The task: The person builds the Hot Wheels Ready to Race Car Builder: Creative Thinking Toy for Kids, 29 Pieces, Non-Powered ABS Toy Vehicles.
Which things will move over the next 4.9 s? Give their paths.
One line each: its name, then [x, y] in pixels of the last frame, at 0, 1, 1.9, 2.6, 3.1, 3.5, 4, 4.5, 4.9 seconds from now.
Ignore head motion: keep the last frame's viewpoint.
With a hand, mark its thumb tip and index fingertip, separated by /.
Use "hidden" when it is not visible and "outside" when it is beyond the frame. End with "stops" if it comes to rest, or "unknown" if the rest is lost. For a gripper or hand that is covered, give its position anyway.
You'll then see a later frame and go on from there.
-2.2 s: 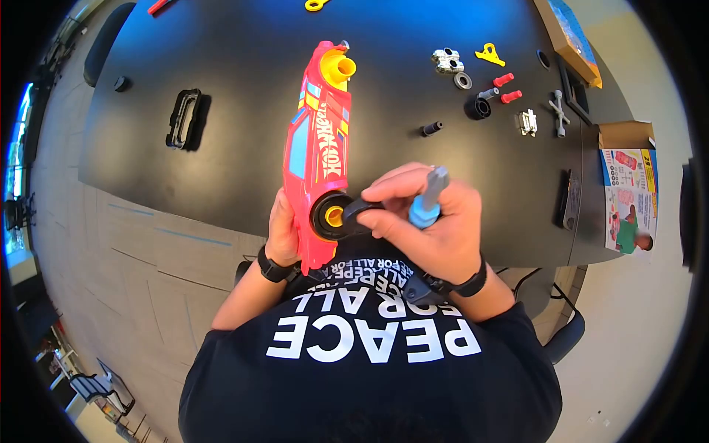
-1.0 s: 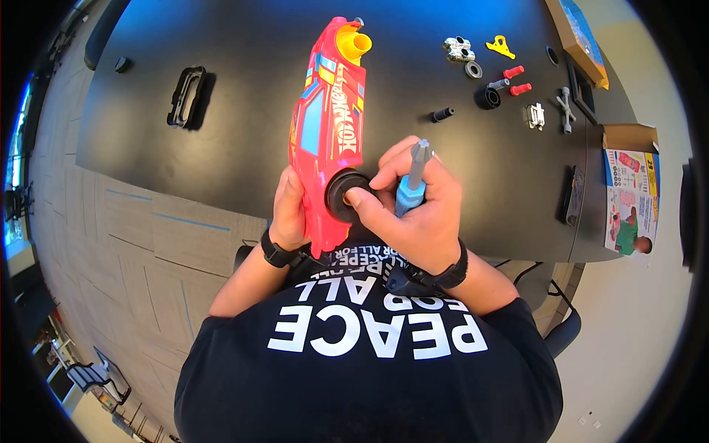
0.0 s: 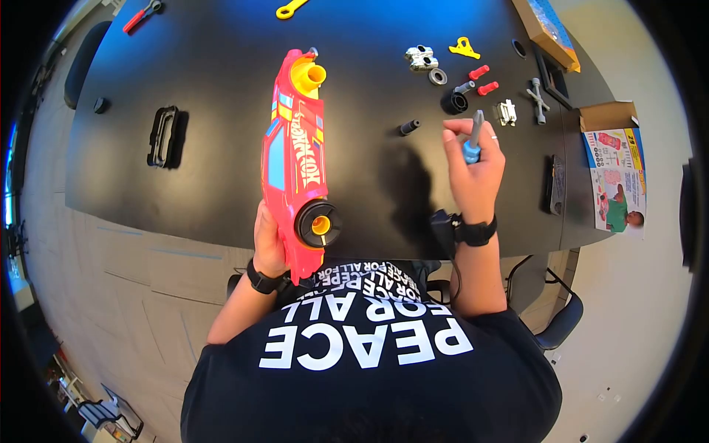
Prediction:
red toy car: [296, 161] [296, 158] [290, 152] [284, 152] [295, 152] [295, 152] [296, 153] [302, 155] [271, 158]
blue-handled screwdriver: [473, 142] [386, 218] [426, 204] [412, 205] [416, 208] [416, 211] [414, 215] [423, 222] [475, 122]
black wheel rim: [320, 225] [339, 220] [349, 199] [342, 192] [355, 199] [354, 201] [354, 202] [360, 209] [313, 226]
black bolt: [410, 127] [350, 225] [357, 201] [350, 194] [358, 202] [357, 202] [357, 205] [366, 211] [318, 230]
left hand: [252, 202]/[304, 175] [272, 211]/[302, 174] [288, 202]/[285, 169] [279, 196]/[284, 164] [299, 202]/[288, 166] unknown
right hand: [443, 135]/[446, 126] [348, 243]/[340, 204] [447, 204]/[420, 182] [417, 216]/[420, 177] [413, 226]/[420, 175] [415, 229]/[421, 185] [413, 229]/[416, 180] [415, 235]/[419, 200] [461, 123]/[472, 105]

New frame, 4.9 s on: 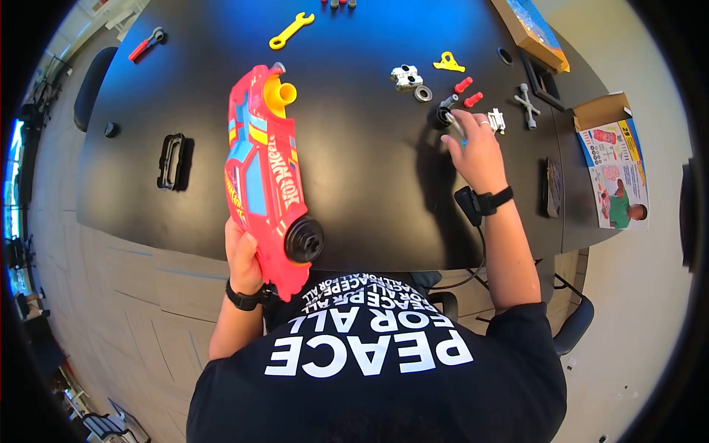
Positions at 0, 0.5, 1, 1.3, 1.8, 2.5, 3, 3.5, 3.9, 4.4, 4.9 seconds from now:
red toy car: [267, 179] [293, 198] [329, 219] [320, 215] [329, 217] [333, 220] [304, 227] [298, 226] [299, 230] stops
blue-handled screwdriver: [460, 134] [442, 146] [446, 165] [426, 167] [445, 163] [417, 173] [427, 110] [421, 107] [441, 137] [416, 175] [414, 177]
black wheel rim: [307, 240] [324, 271] [337, 292] [320, 282] [328, 289] [334, 287] [294, 296] [285, 298] [287, 302] [294, 304] [296, 302]
black bolt: [312, 244] [328, 277] [339, 297] [321, 285] [330, 293] [337, 291] [294, 301] [285, 302] [288, 308] [297, 310] [298, 308]
black tire: [442, 116] [421, 147] [392, 173] [377, 173] [381, 156] [385, 162] [344, 172] [334, 176] [335, 182] [338, 184] [341, 183]
gray wheel rim: [423, 93] [423, 93] [423, 93] [423, 93] [423, 93] [423, 93] [419, 104] [415, 116] [392, 147] [356, 185] [345, 181]
left hand: [249, 227]/[262, 189] [263, 232]/[282, 193] [286, 245]/[306, 198] [275, 231]/[311, 218] [281, 237]/[311, 216] [290, 247]/[312, 205] [253, 238]/[292, 225] [246, 233]/[284, 225] [248, 237]/[284, 224] [247, 246]/[287, 220] [245, 249]/[285, 217]
right hand: [447, 136]/[456, 117] [418, 142]/[424, 137] [393, 170]/[386, 144] [378, 168]/[381, 149] [399, 143]/[399, 131] [402, 165]/[392, 148] [419, 110]/[423, 87] [414, 114]/[417, 101] [395, 141]/[397, 120] [368, 173]/[369, 155] [359, 179]/[365, 150]

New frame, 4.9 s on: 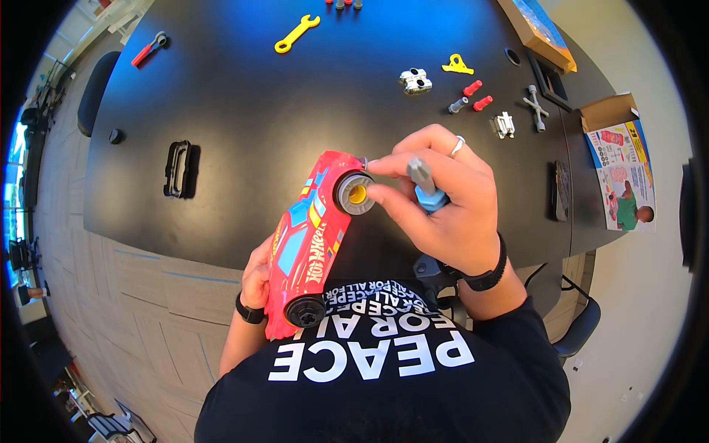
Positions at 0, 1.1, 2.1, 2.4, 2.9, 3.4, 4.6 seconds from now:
red toy car: [310, 241] [310, 240] [318, 237] [322, 236] [326, 238] [317, 235] [320, 237]
blue-handled screwdriver: [428, 190] [443, 150] [424, 176] [449, 180] [442, 188] [440, 192] [438, 203]
black wheel rim: [307, 311] [303, 311] [325, 305] [336, 301] [350, 297] hidden hidden
black bolt: [309, 317] [305, 317] [329, 310] [340, 305] hidden hidden hidden
black tire: [351, 192] [351, 190] [362, 184] [369, 182] [374, 181] [372, 179] [376, 183]
gray wheel rim: [357, 194] [354, 191] [366, 184] [373, 182] [379, 181] stops
gray bolt: [458, 105] [458, 105] [375, 185] [382, 182] stops
left hand: [255, 259]/[294, 225] [264, 264]/[291, 225] [276, 264]/[296, 221] [281, 263]/[298, 219] [290, 266]/[299, 219] [283, 271]/[284, 215] [286, 275]/[285, 216]
right hand: [372, 192]/[377, 163] [431, 152]/[440, 121] [389, 188]/[384, 168] [447, 188]/[438, 150] [452, 200]/[448, 174] [442, 202]/[452, 170] [440, 207]/[446, 177]

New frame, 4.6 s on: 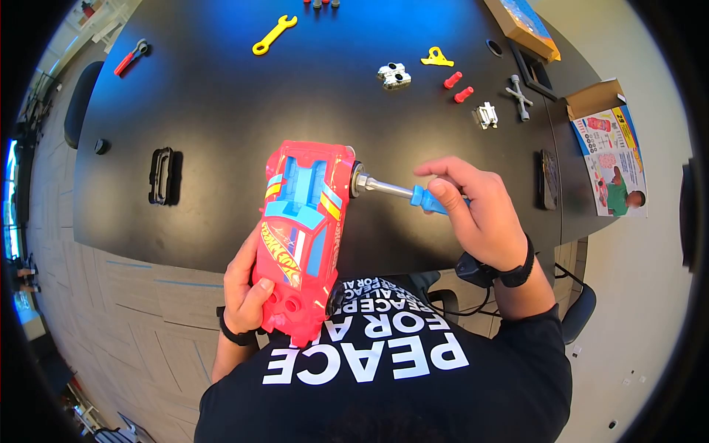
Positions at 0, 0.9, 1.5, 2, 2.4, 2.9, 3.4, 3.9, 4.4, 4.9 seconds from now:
red toy car: [301, 237] [295, 235] [315, 213] [313, 212] [317, 203] [306, 203] [336, 200] [340, 202] [354, 200] [354, 200]
blue-handled screwdriver: [418, 196] [424, 184] [499, 118] [497, 153] [446, 194] [376, 189] [423, 78] [407, 96] [427, 132] [447, 163]
gray wheel rim: [358, 179] [350, 174] [359, 196] [367, 215] [374, 231] [371, 230] [392, 232] [403, 229] [416, 227] [416, 227]
small chrome engine piece: [486, 115] [486, 115] [486, 115] [479, 160] [405, 188] [354, 194] [384, 197] [391, 196] [407, 190] [407, 190]
chrome engine piece with two holes: [393, 76] [393, 76] [393, 76] [393, 76] [393, 76] [393, 76] [393, 76] [385, 111] [281, 152] [278, 149]
left hand: [269, 277]/[267, 217] [265, 273]/[263, 217] [267, 245]/[268, 200] [262, 215]/[287, 179] [272, 201]/[283, 156] [274, 241]/[264, 179] [293, 236]/[293, 173] [310, 240]/[300, 175] [257, 192]/[265, 143] [269, 154]/[279, 131]
right hand: [420, 200]/[425, 169] [424, 190]/[419, 187] [483, 115]/[499, 108] [479, 157]/[485, 154] [417, 191]/[418, 179] [367, 194]/[365, 182] [418, 84]/[421, 60] [394, 114]/[400, 95] [406, 141]/[410, 130] [421, 167]/[426, 157]

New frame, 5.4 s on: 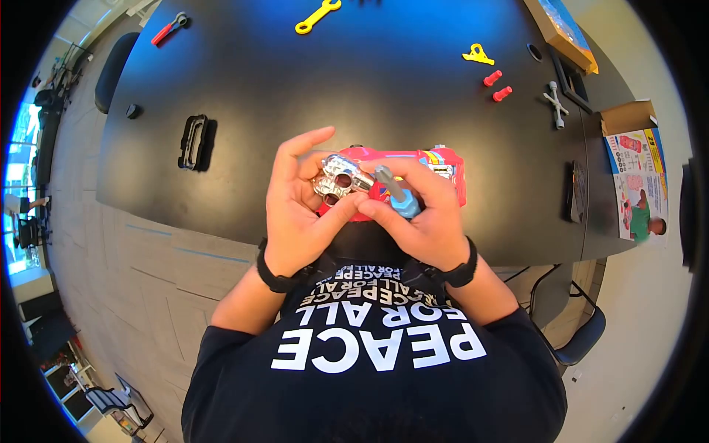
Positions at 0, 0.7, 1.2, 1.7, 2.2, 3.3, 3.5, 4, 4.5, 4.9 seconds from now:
red toy car: [390, 177] [388, 184] [403, 182] [390, 183] [390, 186] [401, 181] [396, 184] [395, 195] [391, 188] [388, 189]
blue-handled screwdriver: [399, 196] [441, 155] [501, 110] [443, 165] [424, 146] [403, 176] [404, 176] [399, 157] [373, 153] [369, 158]
chrome engine piece with two holes: [341, 181] [363, 183] [367, 185] [365, 183] [365, 183] [362, 186] [366, 184] [368, 193] [361, 201] [365, 199]
red bolt: [502, 94] [502, 94] [502, 94] [432, 131] [362, 172] [365, 174] [367, 172] hidden hidden hidden
red bolt: [492, 79] [492, 79] [492, 79] [492, 79] [492, 79] [368, 193] stops
left hand: [360, 195]/[332, 135] [364, 208]/[364, 148] [368, 221]/[365, 147] [367, 211]/[366, 140] [364, 189]/[365, 140] [369, 213]/[372, 152] [371, 213]/[363, 147] [370, 172]/[376, 151] [363, 171]/[371, 147] [363, 175]/[379, 152]
right hand: [366, 197]/[372, 168] [406, 156]/[407, 159] [493, 110]/[498, 83] [419, 165]/[404, 160] [404, 149]/[410, 147] [382, 188]/[369, 187] [383, 187]/[382, 154] [406, 163]/[394, 138] [379, 176]/[403, 142] [361, 180]/[365, 130]

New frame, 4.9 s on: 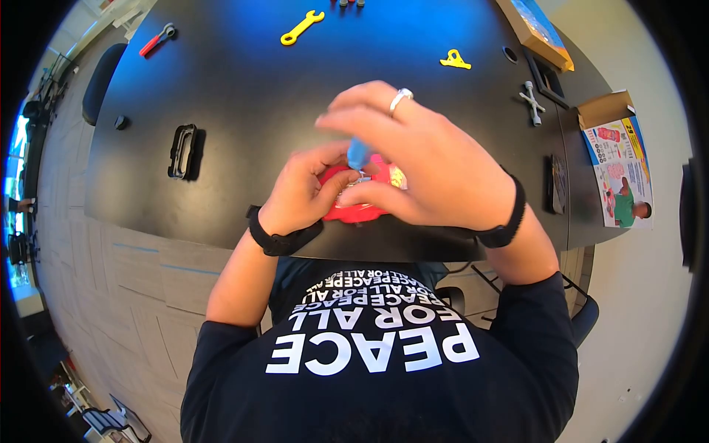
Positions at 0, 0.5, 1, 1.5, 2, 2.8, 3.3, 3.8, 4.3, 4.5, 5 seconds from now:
red toy car: [374, 188] [375, 198] [374, 195] [380, 197] [368, 202] [361, 204] [384, 197] [384, 193] [385, 191] [391, 191] [367, 129]
blue-handled screwdriver: [358, 155] [359, 159] [371, 158] [381, 155] [369, 178] [367, 191] [367, 200] [372, 200] [361, 199] [450, 166] [470, 153]
small chrome engine piece: hidden hidden hidden [428, 174] hidden hidden hidden hidden hidden [433, 188] [408, 131]
chrome engine piece with two holes: [353, 198] [357, 196] [356, 201] [356, 193] [346, 194] [346, 198] [346, 203] [354, 197] [360, 192] [363, 190] [335, 113]
left hand: [350, 176]/[365, 153] [348, 179]/[366, 154] [344, 181]/[368, 164] [361, 203]/[369, 166] [365, 206]/[365, 169] [355, 206]/[370, 177] [360, 210]/[376, 181] [353, 212]/[373, 196] [355, 213]/[377, 187] [359, 215]/[373, 185] [322, 122]/[334, 107]
right hand: [351, 175]/[354, 129] [362, 172]/[347, 139] [354, 176]/[359, 137] [367, 172]/[366, 136] [356, 197]/[352, 154] [361, 219]/[359, 172] [350, 212]/[341, 177] [363, 204]/[364, 178] [358, 218]/[347, 192] [440, 187]/[461, 159] [468, 163]/[472, 143]

